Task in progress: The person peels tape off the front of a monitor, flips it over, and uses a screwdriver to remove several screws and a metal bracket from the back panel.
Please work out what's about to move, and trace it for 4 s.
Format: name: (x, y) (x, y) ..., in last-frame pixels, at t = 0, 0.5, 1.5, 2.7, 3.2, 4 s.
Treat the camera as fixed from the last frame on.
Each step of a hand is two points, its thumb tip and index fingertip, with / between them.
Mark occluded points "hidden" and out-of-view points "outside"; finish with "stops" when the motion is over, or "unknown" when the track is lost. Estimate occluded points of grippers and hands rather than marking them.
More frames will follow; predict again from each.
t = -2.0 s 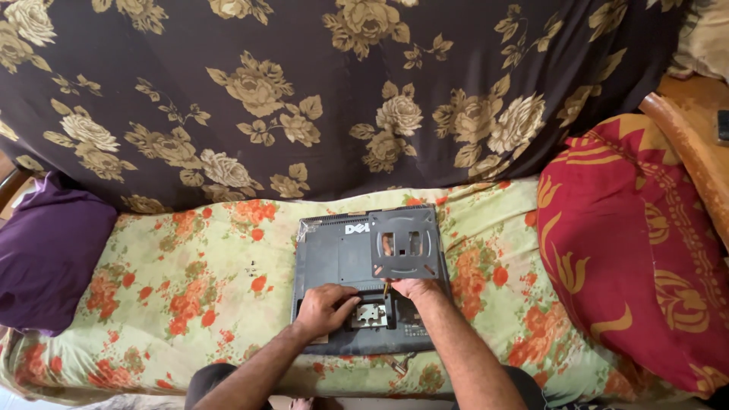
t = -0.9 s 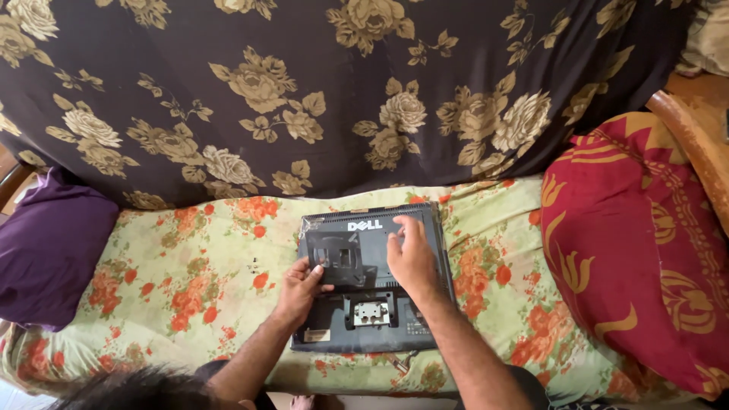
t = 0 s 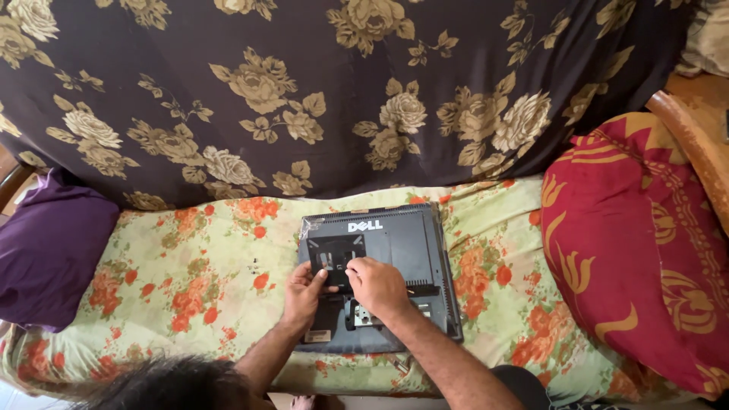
square dark metal bracket: (337, 259) (337, 257) (182, 249) (201, 267) stops
yellow-handled screwdriver: (350, 271) (357, 272) (366, 397) (367, 384) (371, 380) (351, 281)
left hand: (324, 270)/(327, 263) (324, 271)/(325, 263) (181, 261)/(184, 257) (257, 270)/(258, 256) (257, 280)/(257, 276) (347, 277)/(349, 276)
right hand: (347, 271)/(350, 267) (347, 267)/(350, 269) outside outside outside/(338, 409) (351, 275)/(345, 271)

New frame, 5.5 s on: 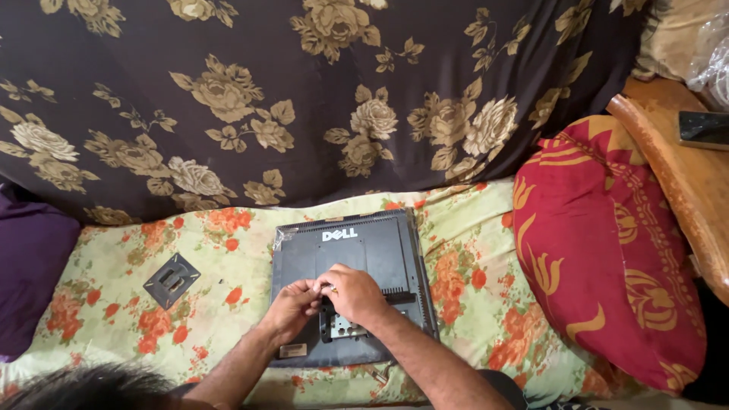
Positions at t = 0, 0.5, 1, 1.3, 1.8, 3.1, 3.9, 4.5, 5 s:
yellow-handled screwdriver: (328, 289) (330, 283) (414, 257) (415, 253) (414, 251) hidden (357, 218) stops
left hand: (318, 286)/(324, 290) (318, 285)/(322, 286) (298, 268)/(299, 280) (293, 270)/(275, 282) stops
right hand: (323, 290)/(321, 285) (323, 285)/(321, 282) (365, 243)/(357, 242) (369, 241)/(364, 241) (370, 240)/(365, 241) (365, 242)/(359, 221) (359, 226)/(356, 205) (356, 226)/(357, 205) (353, 224)/(355, 215)

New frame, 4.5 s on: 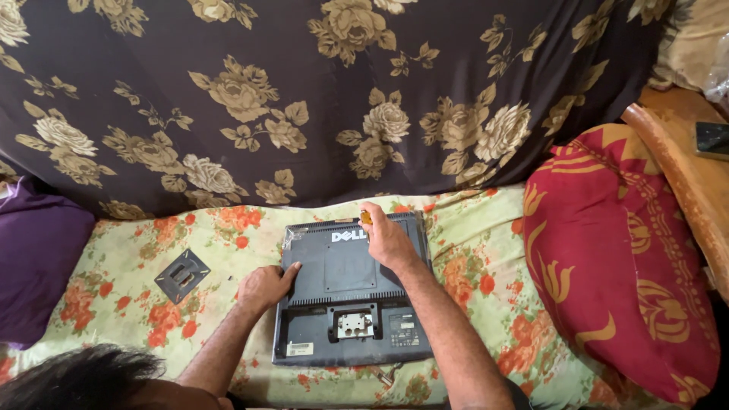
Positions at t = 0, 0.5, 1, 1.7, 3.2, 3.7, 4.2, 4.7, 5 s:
left hand: (298, 266)/(280, 284) (298, 266)/(280, 284) (298, 266)/(280, 283) (299, 266)/(281, 284) (300, 265)/(283, 283) (300, 265)/(282, 283) (322, 269)/(305, 276) stops

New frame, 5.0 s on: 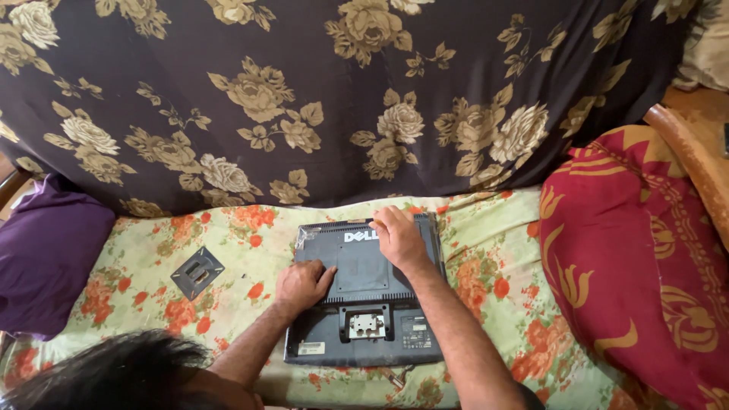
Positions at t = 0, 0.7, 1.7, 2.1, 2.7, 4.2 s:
yellow-handled screwdriver: (375, 223) (370, 225) (371, 224) (369, 225) (374, 224) (348, 258)
left hand: (334, 269)/(319, 277) (333, 270)/(317, 279) (333, 269)/(318, 278) (333, 270)/(318, 279) (332, 271)/(317, 279) (311, 268)/(322, 267)
right hand: (370, 224)/(376, 218) (367, 225)/(370, 219) (366, 225)/(369, 217) (366, 227)/(368, 217) (369, 226)/(373, 218) (344, 256)/(349, 243)

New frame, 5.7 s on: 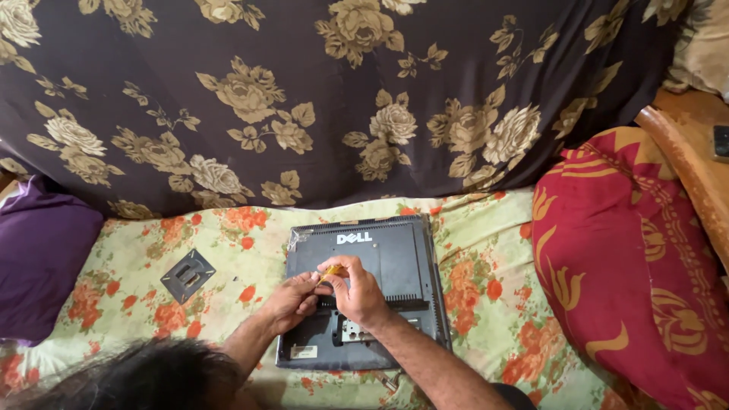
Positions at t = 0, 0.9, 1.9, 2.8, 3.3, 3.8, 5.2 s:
left hand: (315, 275)/(319, 281) (319, 287)/(326, 286) (320, 287)/(323, 276) (331, 292)/(327, 284) stops
right hand: (328, 276)/(332, 264) (332, 273)/(335, 262) (333, 272)/(334, 262) (330, 282)/(327, 274) (330, 282)/(327, 272) (325, 285)/(322, 274) (316, 287)/(318, 273)

